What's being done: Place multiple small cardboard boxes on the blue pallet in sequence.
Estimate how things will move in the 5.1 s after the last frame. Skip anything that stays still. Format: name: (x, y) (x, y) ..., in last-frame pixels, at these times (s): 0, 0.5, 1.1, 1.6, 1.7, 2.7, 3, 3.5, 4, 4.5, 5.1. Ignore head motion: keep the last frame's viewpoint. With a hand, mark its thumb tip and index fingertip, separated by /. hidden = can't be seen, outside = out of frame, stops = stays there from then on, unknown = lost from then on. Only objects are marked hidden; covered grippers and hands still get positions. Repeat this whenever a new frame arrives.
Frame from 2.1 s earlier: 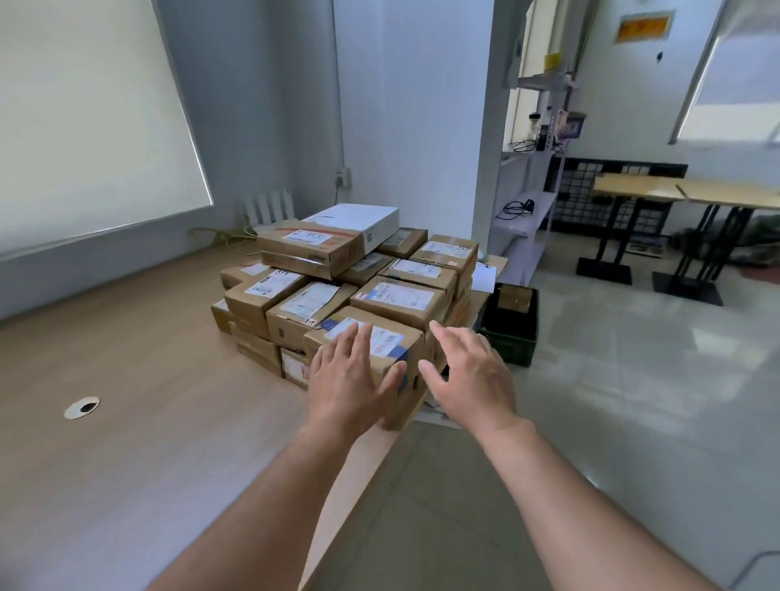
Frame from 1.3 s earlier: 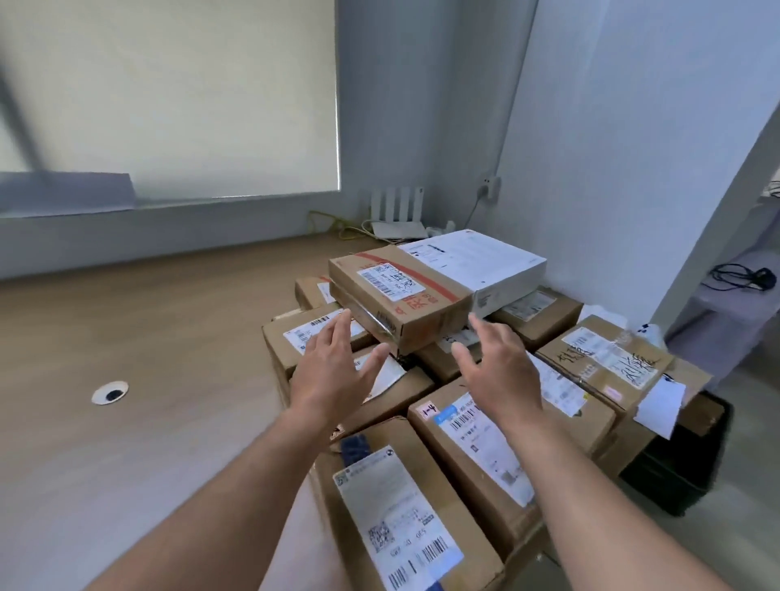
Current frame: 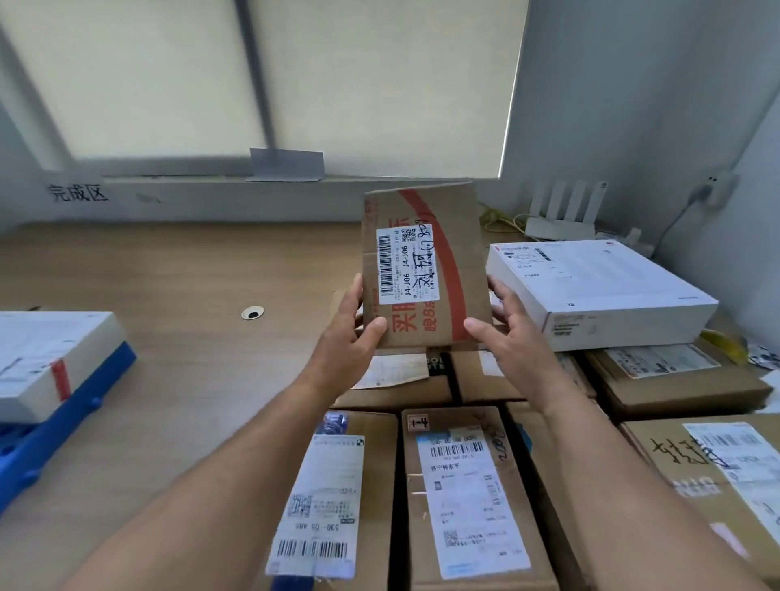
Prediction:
brown cardboard box with red stripe: (424, 266) (278, 276) outside outside outside outside outside outside outside outside outside
left hand: (379, 321)/(366, 271) (211, 341)/(196, 284) outside outside outside outside outside outside outside outside outside
right hand: (464, 320)/(480, 272) (309, 343)/(341, 276) outside/(36, 338) outside outside outside outside outside outside outside outside

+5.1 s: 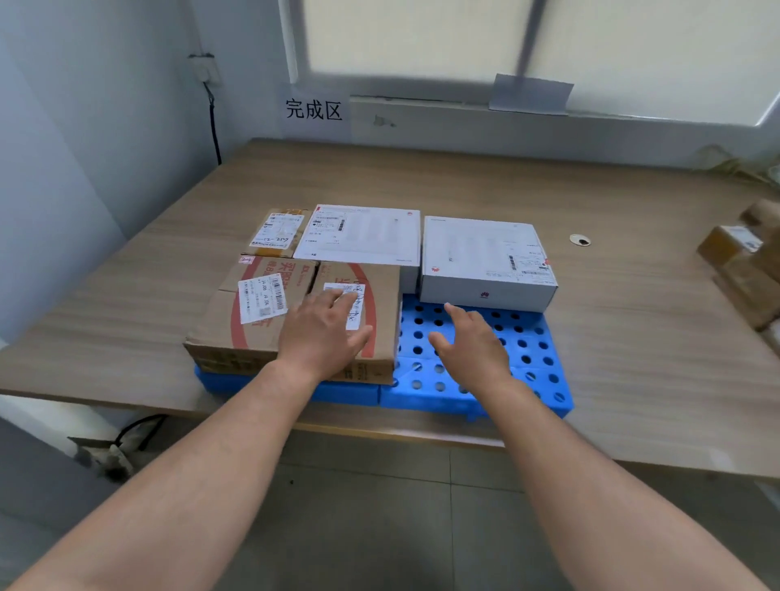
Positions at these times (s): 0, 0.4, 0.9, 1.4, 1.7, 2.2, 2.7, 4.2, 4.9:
left hand: (372, 321)/(353, 283) (565, 342)/(533, 299) outside outside outside outside outside outside outside
right hand: (433, 328)/(450, 297) (610, 349)/(621, 314) outside outside outside outside outside outside outside

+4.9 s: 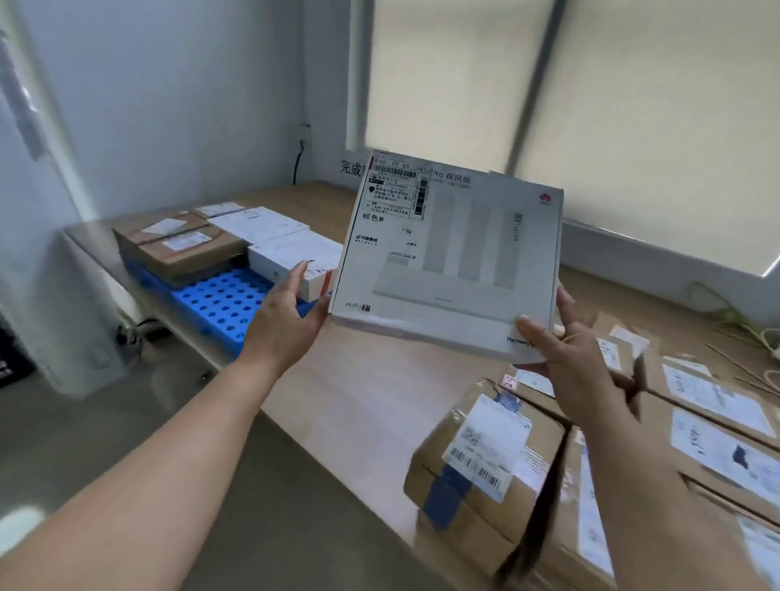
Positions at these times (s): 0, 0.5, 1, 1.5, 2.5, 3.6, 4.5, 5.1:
large white router box: (448, 256) (325, 289) (263, 300) (253, 296) (247, 292) (240, 285) stops
left hand: (329, 293)/(303, 256) (185, 328)/(158, 291) (143, 312)/(123, 281) (156, 274)/(152, 254) (180, 252)/(197, 254) (173, 272)/(198, 256) (243, 257)/(257, 242) (231, 252)/(249, 234)
right hand: (514, 318)/(543, 277) (360, 344)/(387, 307) (285, 331)/(311, 306) (262, 318)/(294, 303) (238, 302)/(258, 302) (246, 297)/(272, 306) (321, 272)/(324, 274) (303, 266)/(309, 273)

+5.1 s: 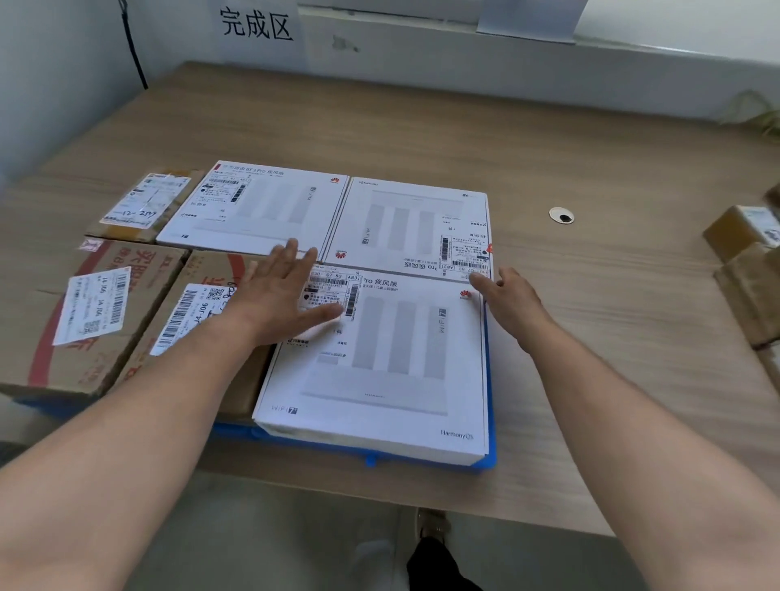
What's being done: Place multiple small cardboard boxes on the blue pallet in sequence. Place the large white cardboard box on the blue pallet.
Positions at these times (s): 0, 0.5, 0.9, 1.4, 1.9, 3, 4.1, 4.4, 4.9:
large white router box: (384, 359) (394, 352) (400, 349) stops
left hand: (340, 309)/(312, 245) (336, 328)/(299, 269) (289, 311)/(267, 263) (229, 353)/(213, 309) (116, 339)/(126, 307) (164, 342)/(142, 294) (665, 508)/(624, 432) outside outside
right hand: (473, 273)/(478, 278) (464, 296)/(473, 282) (420, 295)/(453, 244) (307, 355)/(314, 307) (244, 362)/(251, 314) (258, 343)/(265, 291) (755, 508)/outside outside outside

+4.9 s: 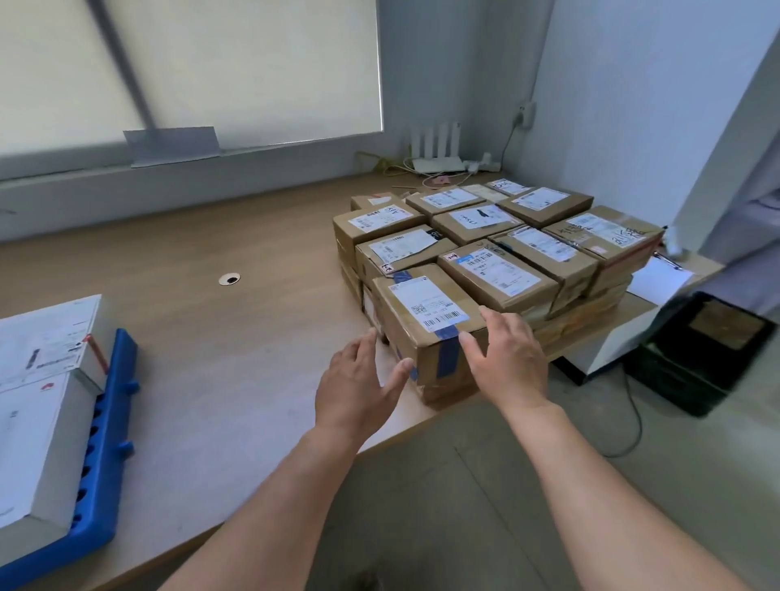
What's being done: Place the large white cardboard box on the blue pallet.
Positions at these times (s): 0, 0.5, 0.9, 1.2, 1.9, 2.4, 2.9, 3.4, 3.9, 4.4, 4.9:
brown cardboard box with blue tape: (429, 319) (431, 315) (430, 319) (425, 315) (214, 332) outside outside outside outside outside outside
left hand: (406, 354)/(371, 318) (427, 327)/(395, 317) (422, 339)/(402, 320) (401, 364)/(383, 322) (165, 426)/(142, 361) outside outside outside outside outside outside
right hand: (465, 329)/(484, 304) (479, 318)/(490, 312) (476, 325)/(479, 314) (465, 340)/(460, 325) (254, 398)/(270, 334) outside outside outside outside outside outside

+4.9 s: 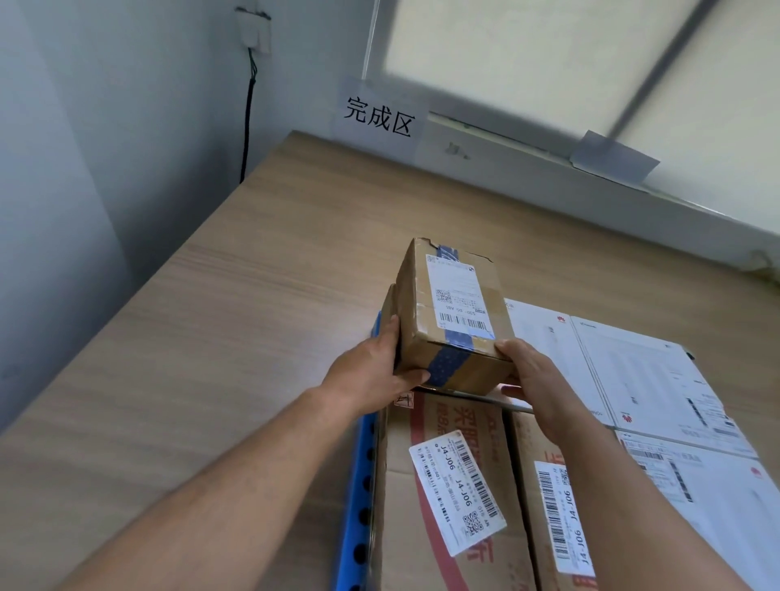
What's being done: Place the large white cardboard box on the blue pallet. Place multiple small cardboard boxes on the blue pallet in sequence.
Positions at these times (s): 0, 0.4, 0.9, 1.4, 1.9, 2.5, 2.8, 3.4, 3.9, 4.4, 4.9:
left hand: (428, 375)/(403, 308) (426, 381)/(411, 330) (427, 389)/(388, 320) (431, 461)/(402, 409) (416, 442)/(393, 410) (542, 457)/(500, 399) (749, 537)/(697, 457) outside outside outside outside
right hand: (500, 341)/(482, 354) (500, 346)/(485, 360) (522, 359)/(520, 345) (539, 463)/(531, 437) (527, 495)/(532, 439) (601, 475)/(598, 432) (774, 557)/(778, 519) outside outside outside outside

